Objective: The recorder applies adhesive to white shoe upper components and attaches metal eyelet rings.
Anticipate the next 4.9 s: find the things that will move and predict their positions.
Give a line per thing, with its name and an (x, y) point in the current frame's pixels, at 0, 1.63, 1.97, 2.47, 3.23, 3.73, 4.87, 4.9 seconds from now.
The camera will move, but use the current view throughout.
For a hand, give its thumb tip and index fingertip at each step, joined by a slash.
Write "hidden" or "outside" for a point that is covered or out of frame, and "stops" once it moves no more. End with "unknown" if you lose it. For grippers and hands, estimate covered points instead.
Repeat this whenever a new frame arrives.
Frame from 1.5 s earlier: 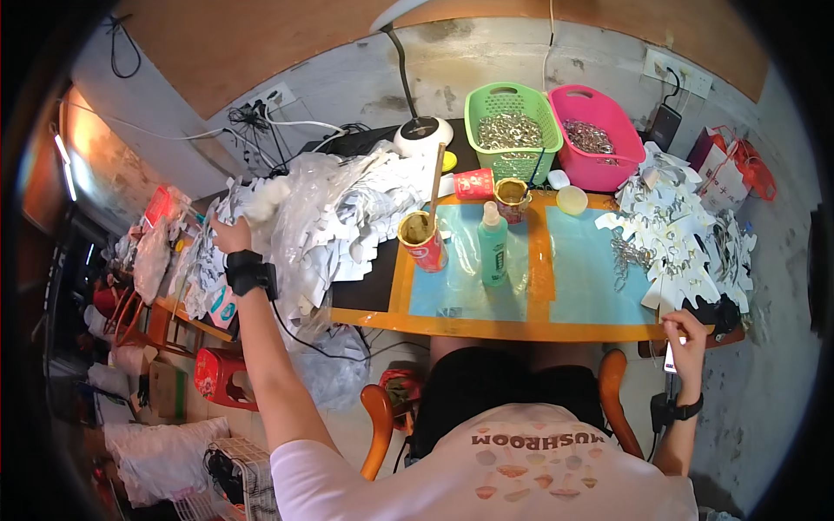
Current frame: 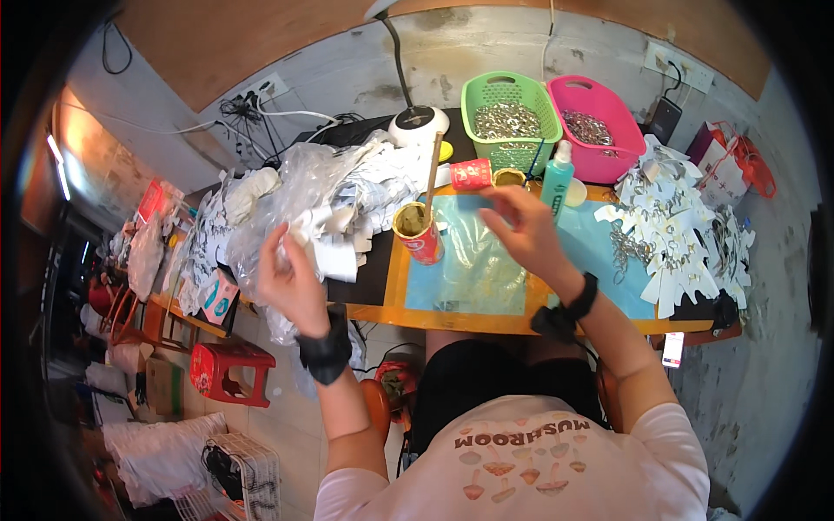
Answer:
large red glue cup: (417, 233) (450, 252) (454, 239) (458, 229) (450, 228) stops
long wooden glue brush: (433, 180) (491, 242) (552, 239) (565, 221) (555, 225) (555, 160) (558, 215) (556, 215)
white notched shoe upper piece: (297, 241) (515, 278) stops
crumpled white scrap: hidden hidden hidden hidden hidden (406, 233) (375, 270) (375, 270)
left hand: (291, 239)/(292, 228) (461, 261)/(439, 231) (466, 258)/(442, 226) (474, 252)/(449, 221) (468, 250)/(445, 218) (444, 250)/(407, 218) (456, 273)/(429, 259) (449, 268)/(416, 252)
right hand: (479, 220)/(490, 193) (474, 256)/(478, 251) (537, 239)/(535, 235) (589, 214)/(580, 209) (569, 223)/(567, 219) (613, 170)/(604, 171) (593, 205)/(589, 215) (590, 205)/(586, 216)

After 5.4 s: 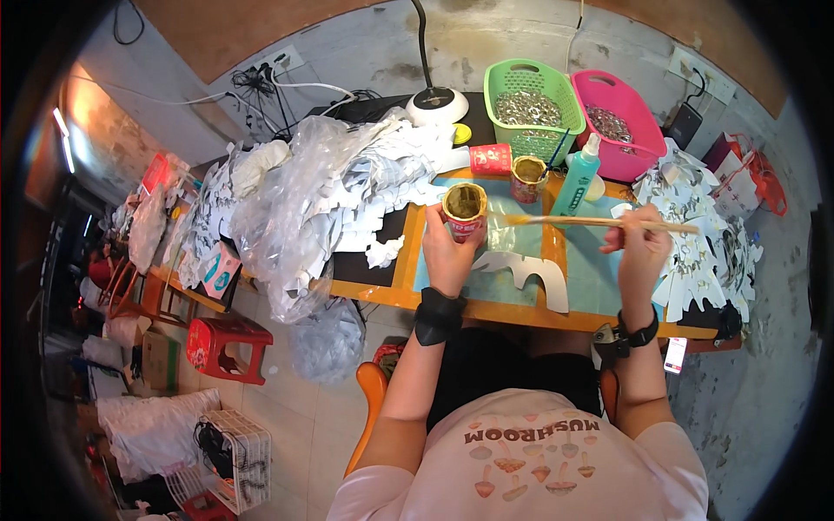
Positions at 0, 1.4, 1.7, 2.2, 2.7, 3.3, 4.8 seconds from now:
long wooden glue brush: (597, 221) (563, 293) (564, 294) (587, 285) (591, 300) (592, 310) (604, 324)
white notched shoe upper piece: (526, 266) (513, 292) (513, 290) (512, 292) (512, 288) (509, 290) (510, 303)
left hand: (484, 228)/(452, 208) (469, 307)/(472, 300) (466, 307)/(470, 298) (470, 310)/(471, 296) (472, 320)/(471, 316) (477, 324)/(475, 323) (491, 337)/(488, 342)
right hand: (632, 212)/(625, 220) (603, 283)/(591, 285) (605, 283)/(593, 286) (636, 278)/(623, 281) (649, 284)/(634, 291) (643, 292)/(631, 300) (659, 322)/(651, 313)

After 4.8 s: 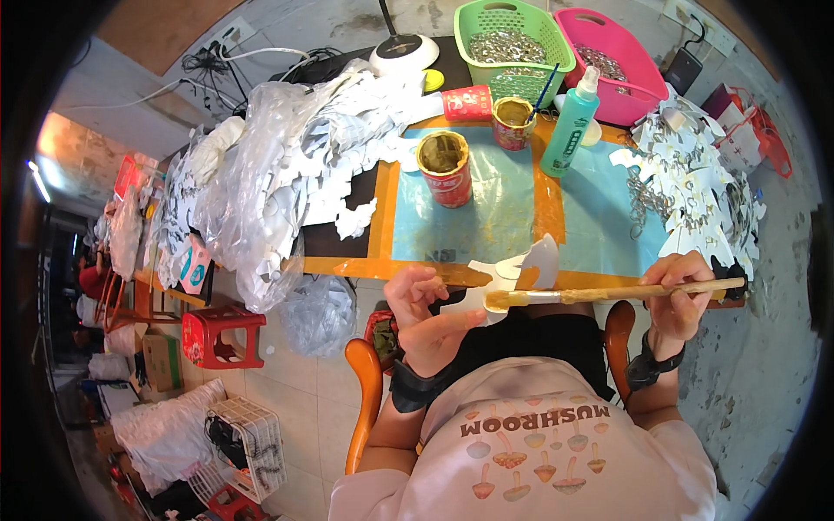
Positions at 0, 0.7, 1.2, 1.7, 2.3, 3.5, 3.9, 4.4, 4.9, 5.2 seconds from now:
long wooden glue brush: (615, 293) (623, 286) (626, 289) (624, 292) (621, 303) (626, 313) (624, 312) (610, 320) (614, 316) (619, 315)
white notched shoe upper piece: (503, 276) (505, 280) (507, 283) (501, 299) (493, 305) (486, 323) (498, 323) (489, 323) stops
left hand: (484, 310)/(480, 319) (495, 322)/(464, 303) (495, 325)/(432, 294) (494, 327)/(432, 301) (490, 331)/(434, 310) (483, 339)/(464, 355) (482, 338)/(475, 361) (464, 343)/(465, 373) (467, 349)/(462, 381) (476, 354)/(464, 375)
right hand: (679, 295)/(668, 281) (684, 287)/(675, 274) (701, 286)/(691, 274) (688, 299)/(678, 284) (688, 318)/(679, 304) (692, 321)/(687, 307) (691, 315)/(683, 303) (678, 325)/(677, 319) (685, 318)/(684, 314) (691, 317)/(687, 310)

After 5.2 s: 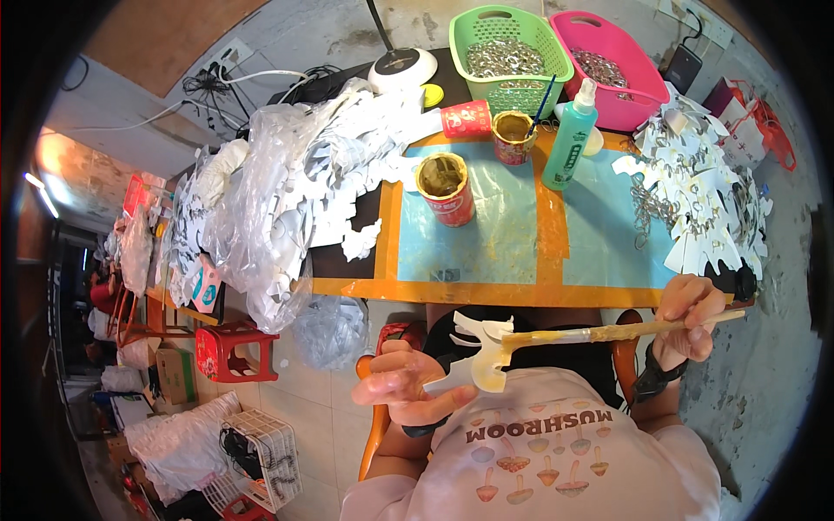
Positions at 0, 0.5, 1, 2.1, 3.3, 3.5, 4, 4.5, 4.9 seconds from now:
long wooden glue brush: (620, 332) (620, 343) (616, 338) (620, 328) (631, 301) (648, 224) (470, 199) (473, 208) (473, 208)
white notched shoe upper piece: (487, 349) (493, 343) (492, 337) (488, 345) (485, 355) (488, 343) (478, 331) (509, 336) (567, 343)
left hand: (478, 374)/(465, 396) (470, 360)/(476, 388) (481, 356)/(475, 380) (488, 352)/(486, 382) (481, 373)/(473, 403) (469, 368)/(458, 389) (461, 334)/(451, 336) (475, 338)/(469, 343) (547, 334)/(544, 332)
right hand: (693, 333)/(689, 326) (691, 339)/(683, 326) (689, 330)/(678, 317) (693, 323)/(681, 308) (704, 314)/(693, 298) (720, 278)/(711, 254) (484, 219)/(464, 199) (587, 227)/(580, 200) (701, 334)/(710, 321)

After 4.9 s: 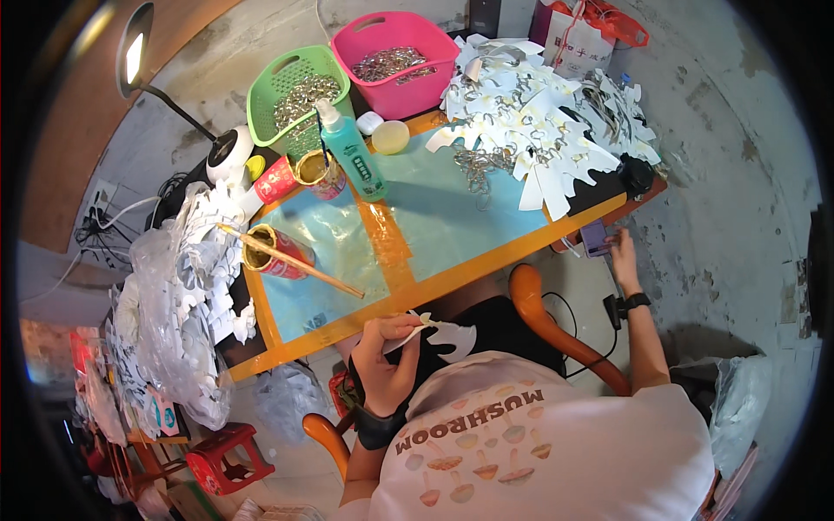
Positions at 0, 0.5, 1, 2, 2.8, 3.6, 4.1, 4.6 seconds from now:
white notched shoe upper piece: (438, 333) (463, 305) (443, 294) (432, 293) (427, 284) (431, 284) (431, 282) (437, 277)
round pale yellow container: (390, 137) (390, 137) (390, 137) (390, 137) (383, 140) (389, 137) (407, 159) (407, 158)
small bunch of metal rings: hidden hidden hidden (471, 163) hidden hidden (401, 194) (401, 194)
left hand: (415, 335)/(407, 335) (429, 309)/(423, 310) (425, 295)/(421, 298) (388, 295)/(378, 288) (382, 296)/(373, 292) (387, 292)/(379, 290) (390, 291)/(382, 284) (398, 287)/(392, 279)
right hand: (618, 244)/(620, 227) (565, 197)/(567, 189) (495, 209)/(492, 197) (470, 169)/(467, 162) (402, 137)/(391, 135) (387, 164)/(388, 161) (406, 159)/(403, 157) (431, 253)/(425, 251)

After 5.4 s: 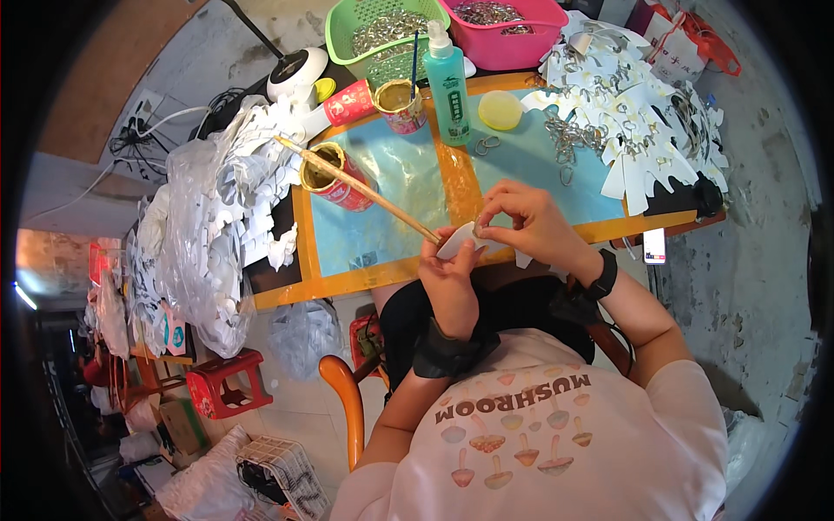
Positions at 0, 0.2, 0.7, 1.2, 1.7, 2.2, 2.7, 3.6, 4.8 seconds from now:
white notched shoe upper piece: (480, 241) (477, 242) (476, 246) (475, 249) (500, 255) (545, 229) stops
metal eyelet ring: (478, 229) (479, 229) (482, 232) (483, 237) (465, 237) (461, 240) (468, 241) stops
left hand: (469, 240)/(454, 228) (468, 244)/(451, 231) (475, 250)/(456, 236) (472, 247)/(463, 241) (469, 259)/(454, 237) (469, 252)/(465, 231) (468, 256)/(472, 252) (464, 254)/(467, 250) (463, 265)/(472, 261)
right hand: (489, 234)/(490, 227) (488, 234)/(489, 225) (492, 234)/(492, 231) (493, 237)/(495, 231) (478, 248)/(480, 240) (485, 260)/(483, 250) (496, 249)/(483, 239) (496, 258)/(490, 246) (507, 265)/(488, 237)

